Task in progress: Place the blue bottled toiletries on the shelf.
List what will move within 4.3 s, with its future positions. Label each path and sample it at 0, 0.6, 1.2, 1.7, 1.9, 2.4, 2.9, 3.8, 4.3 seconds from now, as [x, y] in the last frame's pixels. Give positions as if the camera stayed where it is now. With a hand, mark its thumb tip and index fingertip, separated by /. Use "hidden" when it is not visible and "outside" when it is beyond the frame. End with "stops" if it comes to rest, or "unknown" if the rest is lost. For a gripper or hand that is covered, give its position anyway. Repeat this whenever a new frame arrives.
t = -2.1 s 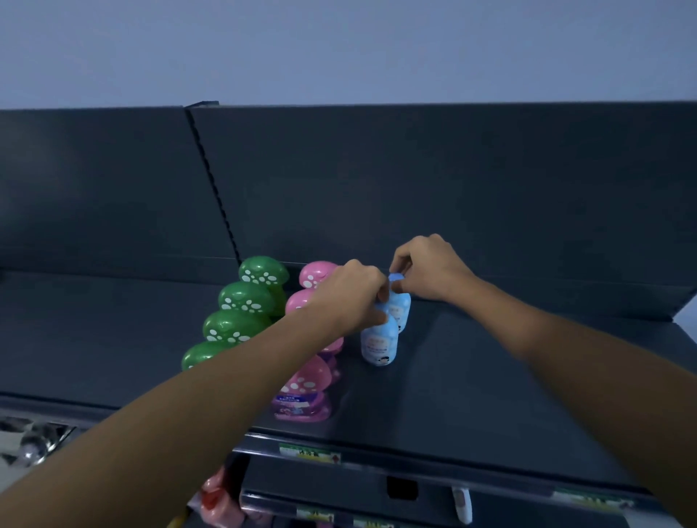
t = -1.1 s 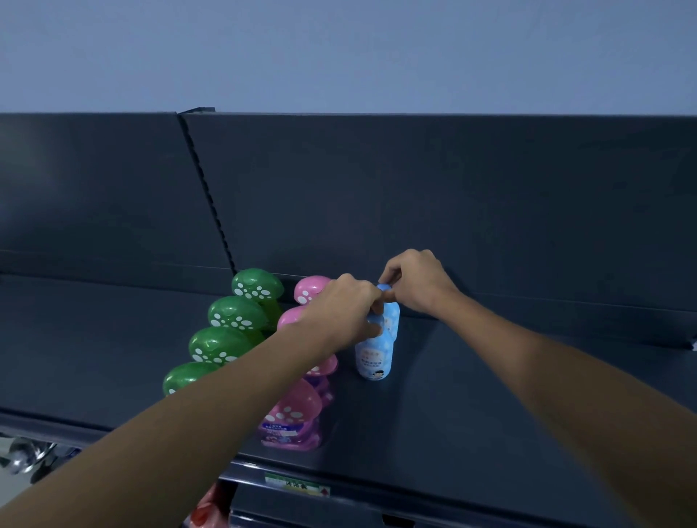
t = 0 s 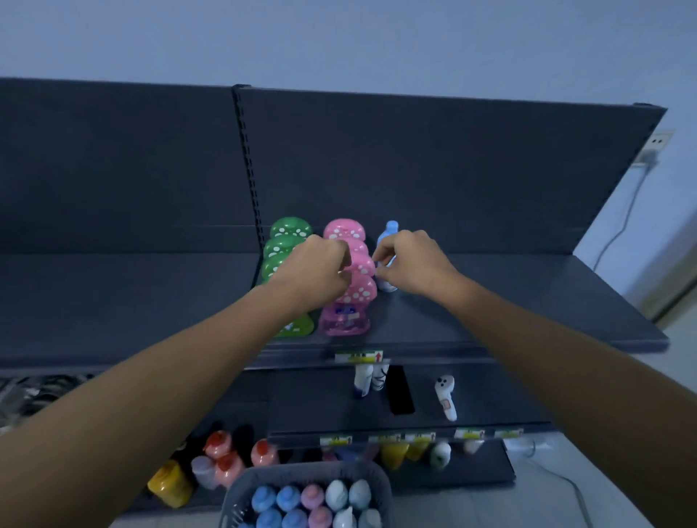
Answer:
light blue toiletry bottle: hidden outside hidden hidden hidden hidden hidden [293, 458] [376, 396]
light blue toiletry bottle: hidden [288, 523] [288, 523] [285, 523] [286, 523] [284, 521] [287, 502] [356, 437] [423, 364]
left hand: [342, 273]/[341, 265] [264, 470]/[264, 464] [241, 527]/[246, 514] outside/[242, 523] outside/[246, 520] [235, 514]/[239, 508] [232, 496]/[239, 485] [306, 420]/[305, 396] [381, 353]/[380, 342]
right hand: [385, 268]/[376, 264] [309, 459]/[307, 444] [289, 525]/[290, 507] [297, 520]/[292, 508] [296, 517]/[293, 505] [296, 511]/[294, 507] [294, 494]/[295, 489] [361, 412]/[363, 398] [428, 336]/[425, 327]

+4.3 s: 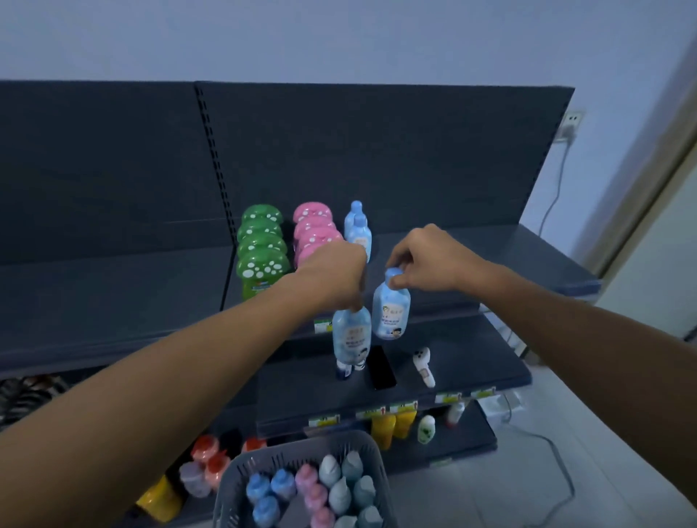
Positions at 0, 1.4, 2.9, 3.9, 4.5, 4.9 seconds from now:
light blue toiletry bottle: [352, 332] [379, 271] [373, 273] stops
light blue toiletry bottle: [391, 306] [381, 249] [370, 250] stops
left hand: [354, 301]/[352, 293] [382, 252]/[380, 238] [272, 343]/[275, 325] outside [252, 522]/[258, 509] [254, 515]/[261, 506]
right hand: [393, 282]/[390, 276] [377, 235]/[382, 233] [311, 312]/[311, 309] outside outside [290, 527]/[291, 525]

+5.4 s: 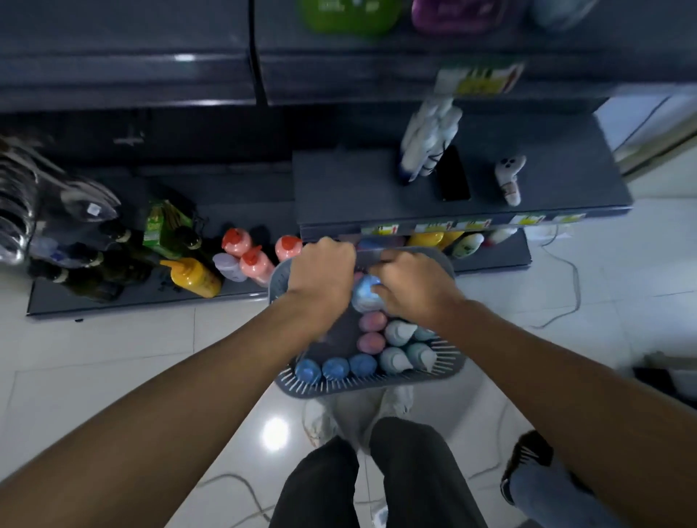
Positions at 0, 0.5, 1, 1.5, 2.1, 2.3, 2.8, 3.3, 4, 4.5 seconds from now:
light blue toiletry bottle: hidden [448, 234] outside outside outside outside outside outside outside hidden
light blue toiletry bottle: [367, 294] [534, 232] outside outside outside outside outside outside outside outside
left hand: [334, 268]/[337, 257] [428, 169]/[435, 155] outside outside outside outside outside outside outside outside
right hand: [376, 279]/[372, 271] [528, 186]/[524, 175] outside outside outside outside outside outside outside outside

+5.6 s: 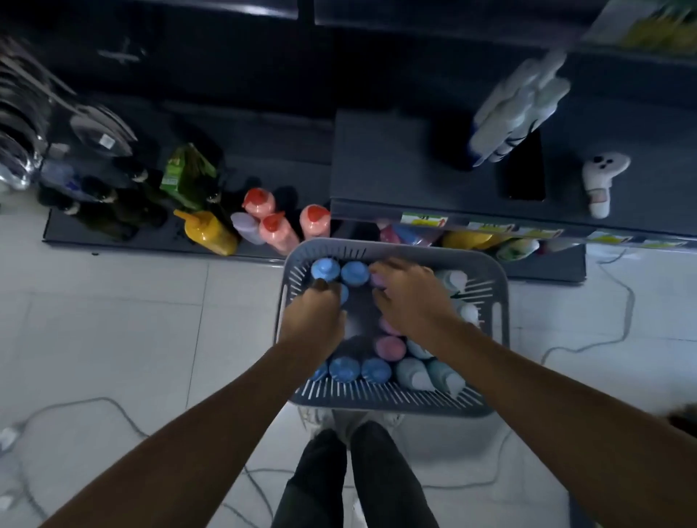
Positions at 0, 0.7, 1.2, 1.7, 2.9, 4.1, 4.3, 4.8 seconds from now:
light blue toiletry bottle: [341, 293] [342, 291] [352, 295] [379, 287] outside outside outside outside
light blue toiletry bottle: [355, 273] [350, 273] [367, 268] [430, 277] hidden outside outside outside
left hand: [341, 308]/[335, 294] [329, 293]/[331, 279] [336, 290]/[341, 277] [373, 266]/[382, 243] unknown
right hand: [375, 286]/[370, 268] [363, 277]/[356, 265] [377, 270]/[378, 254] [451, 266]/[454, 248] unknown

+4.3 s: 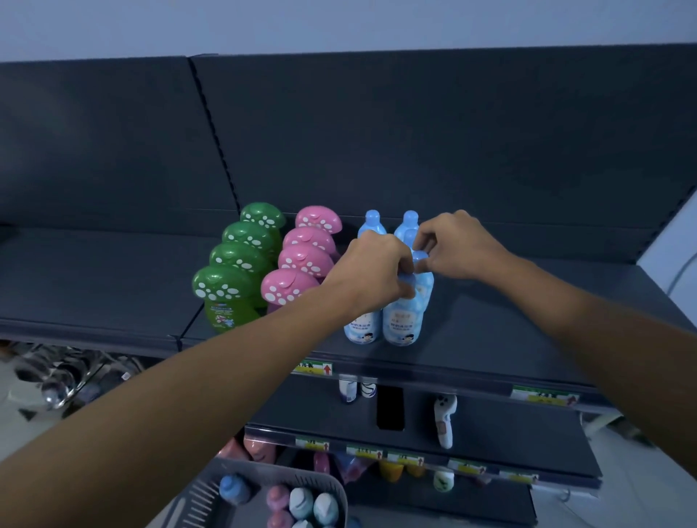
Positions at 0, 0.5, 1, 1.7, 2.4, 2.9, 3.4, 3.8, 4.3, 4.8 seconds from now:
light blue toiletry bottle: [234, 489] [234, 489] [234, 489] [234, 489] [234, 489] [237, 490] [239, 492] [241, 493] [236, 499] [229, 475]
left hand: [410, 289]/[409, 273] [420, 288]/[419, 276] [418, 288]/[418, 276] [342, 272]/[336, 260] [178, 414]/[183, 405] [196, 489]/[204, 484] [213, 496]/[227, 474] [215, 490]/[223, 472] [206, 491]/[212, 485] [200, 456]/[209, 449]
right hand: [413, 271]/[420, 257] [415, 264]/[418, 258] [411, 265]/[416, 255] [390, 258]/[388, 250] [229, 417]/[236, 402] outside/[240, 520] outside outside outside outside

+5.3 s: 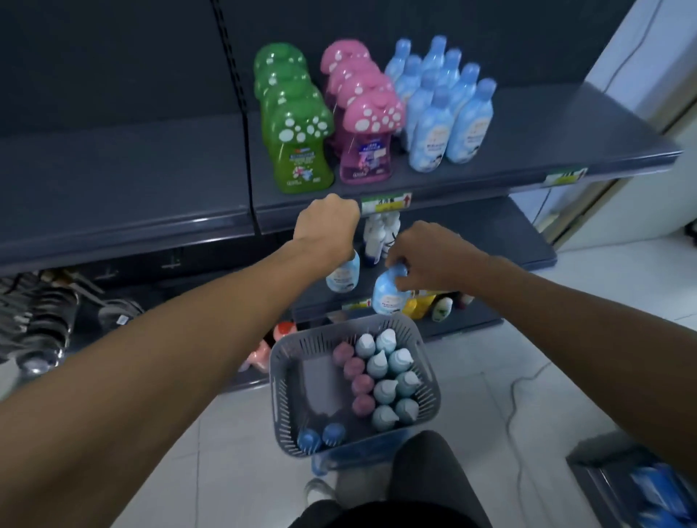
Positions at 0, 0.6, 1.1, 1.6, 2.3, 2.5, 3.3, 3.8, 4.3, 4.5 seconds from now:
light blue toiletry bottle: [343, 272] [421, 196] [532, 144] [546, 99] [509, 85] [497, 85] [490, 83] [487, 88] stops
light blue toiletry bottle: [390, 292] [483, 200] [573, 126] [562, 82] [507, 66] [493, 65] [478, 64] [468, 61] stops
left hand: [343, 249]/[344, 232] [428, 163]/[431, 146] [546, 107]/[539, 91] [558, 65]/[552, 51] [518, 60]/[509, 44] [505, 60]/[497, 46] [500, 61]/[490, 47] [476, 7]/[464, 9] [415, 52]/[395, 61] [379, 119]/[361, 125]
right hand: [401, 278]/[395, 274] [504, 169]/[495, 162] [595, 95]/[587, 90] [585, 52]/[575, 48] [518, 41]/[515, 29] [503, 43]/[501, 31] [482, 50]/[484, 34] [495, 18]/[486, 14] [468, 29]/[449, 32] [430, 89]/[413, 91]

